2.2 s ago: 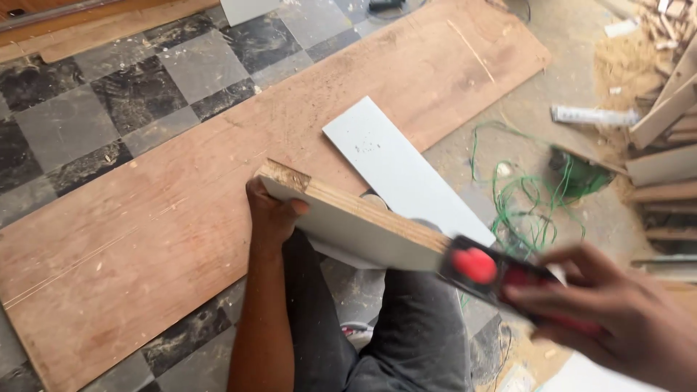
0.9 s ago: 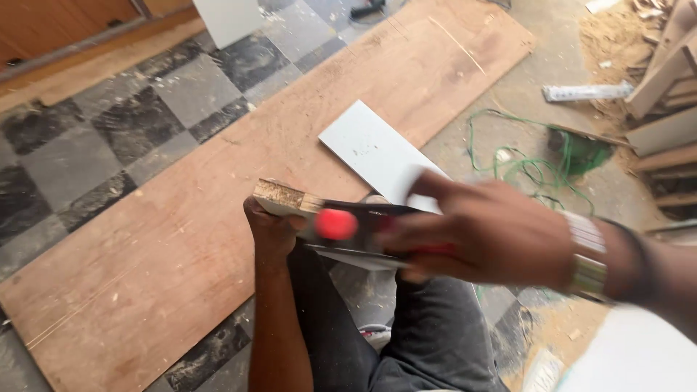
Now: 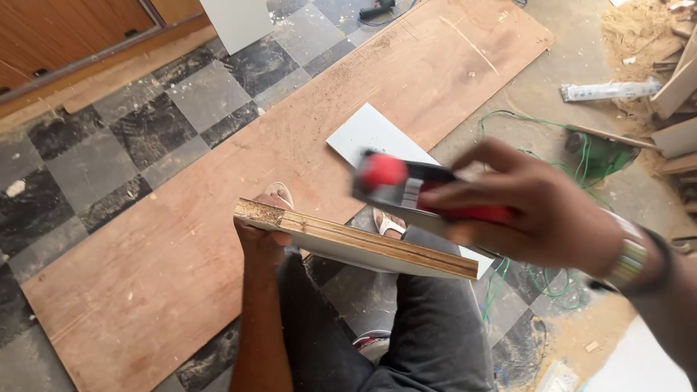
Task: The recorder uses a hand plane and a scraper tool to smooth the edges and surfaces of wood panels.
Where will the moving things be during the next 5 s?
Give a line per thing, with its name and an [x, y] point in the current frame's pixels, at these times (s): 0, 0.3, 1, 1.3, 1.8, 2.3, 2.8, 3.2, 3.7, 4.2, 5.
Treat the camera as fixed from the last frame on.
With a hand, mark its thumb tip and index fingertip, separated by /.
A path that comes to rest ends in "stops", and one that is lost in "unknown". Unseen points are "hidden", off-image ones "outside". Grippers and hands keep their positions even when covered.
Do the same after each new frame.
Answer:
white laminated plywood panel with notched edge: [357, 248] [344, 245] [350, 226] [392, 234] [414, 223] [399, 225] [377, 232] [400, 252] [393, 248] [398, 248] [393, 271]
black and red hand plane: [430, 198] [517, 288] [453, 160] [445, 168] [436, 186] [437, 184] [429, 183] [428, 195] [428, 194] [427, 196] [425, 199]
left hand: [284, 239]/[285, 214] [287, 238]/[284, 209] [278, 213]/[275, 191] [334, 213]/[246, 145] [436, 234]/[430, 200] [452, 257]/[441, 219] [486, 248]/[511, 224] [378, 254]/[382, 235] [355, 249]/[341, 238] [328, 242]/[292, 225] [260, 239]/[283, 213]
right hand: [455, 244]/[430, 207] [550, 336]/[518, 292] [480, 171]/[460, 144] [476, 173]/[432, 180] [457, 180]/[425, 184] [456, 177]/[428, 185] [450, 181]/[417, 198] [446, 186]/[418, 195] [446, 187]/[415, 201] [444, 189]/[416, 200] [439, 192]/[415, 198]

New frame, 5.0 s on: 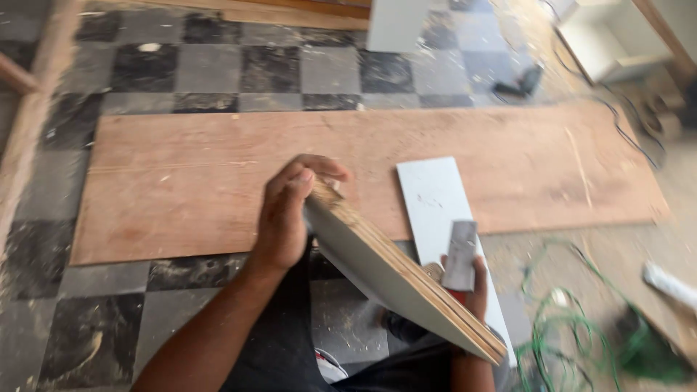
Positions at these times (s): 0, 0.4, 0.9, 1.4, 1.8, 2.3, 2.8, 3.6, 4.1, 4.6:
white laminated plywood panel with notched edge: [392, 278] [370, 267] [375, 264] [380, 239] [360, 225] [354, 229] [359, 246] [388, 258] [348, 265] [342, 222]
black and red hand plane: [461, 259] [462, 256] [537, 296] [559, 379] [487, 301] [354, 162] [433, 251] [476, 164] hidden hidden
left hand: [306, 175]/[336, 172] [339, 234]/[304, 156] [339, 224]/[341, 178] [313, 168]/[335, 163] [306, 163]/[339, 173] [312, 164]/[340, 175] [302, 175]/[338, 188] [288, 185]/[326, 188] [278, 189]/[307, 186] [258, 145]/[302, 149]
right hand: [478, 261]/[452, 253] [484, 264]/[451, 255] [564, 346]/[532, 312] outside/[572, 365] [490, 338]/[498, 295] [346, 185]/[357, 163] [432, 271]/[435, 248] [477, 155]/[486, 160] outside outside

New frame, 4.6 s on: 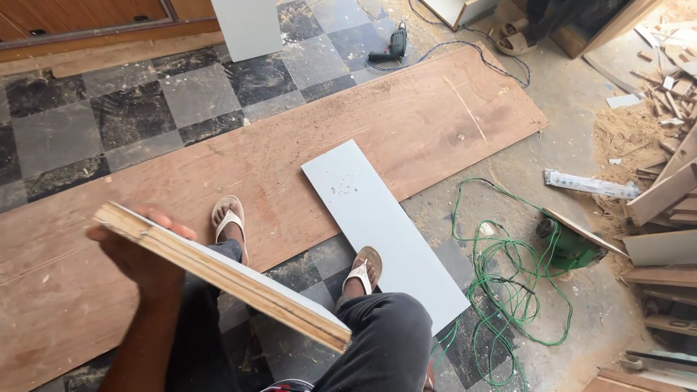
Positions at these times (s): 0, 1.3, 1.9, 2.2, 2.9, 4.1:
white laminated plywood panel with notched edge: [229, 278] [220, 283] [273, 264] [258, 284] [185, 260] [141, 241]
left hand: [86, 237]/[141, 224] [52, 269]/[85, 236] [123, 224]/[156, 210] [160, 200]/[201, 203] [136, 215]/[164, 211] [77, 277]/[102, 236]
right hand: [413, 378]/[418, 372] [406, 308]/[412, 308] [421, 307]/[410, 270] [330, 350]/[349, 296] [180, 304]/[218, 248] [281, 269]/[292, 252]

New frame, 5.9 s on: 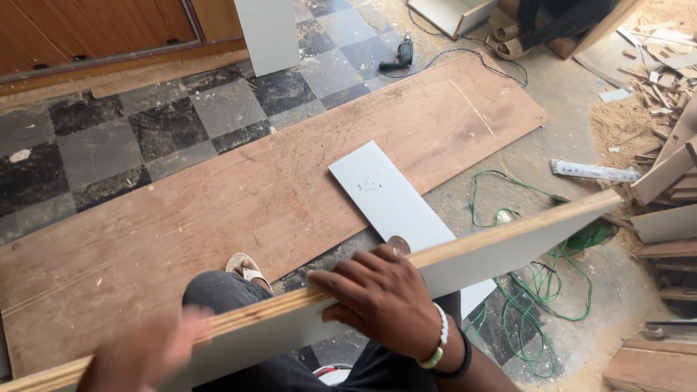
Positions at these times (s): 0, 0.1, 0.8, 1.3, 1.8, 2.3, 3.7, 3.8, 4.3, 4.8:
white laminated plywood panel with notched edge: [321, 314] [333, 312] [430, 307] [410, 301] [391, 285] [436, 306] [317, 242] [300, 232] [276, 223] [289, 221]
left hand: [196, 326]/[185, 284] [287, 337]/[244, 281] [314, 353]/[280, 325] [279, 369]/[247, 341] [368, 285]/[349, 257] [336, 267]/[327, 253] [304, 237]/[304, 228] [282, 226]/[285, 221] [259, 219]/[258, 222] [254, 211]/[260, 208]
right hand: [326, 321]/[314, 272] [347, 344]/[333, 290] [612, 260]/[591, 247] [599, 257]/[536, 242] outside/[620, 346] [623, 389]/[602, 361] [317, 216]/[328, 200] [289, 206]/[296, 183] [272, 189]/[272, 160] [327, 246]/[330, 185]

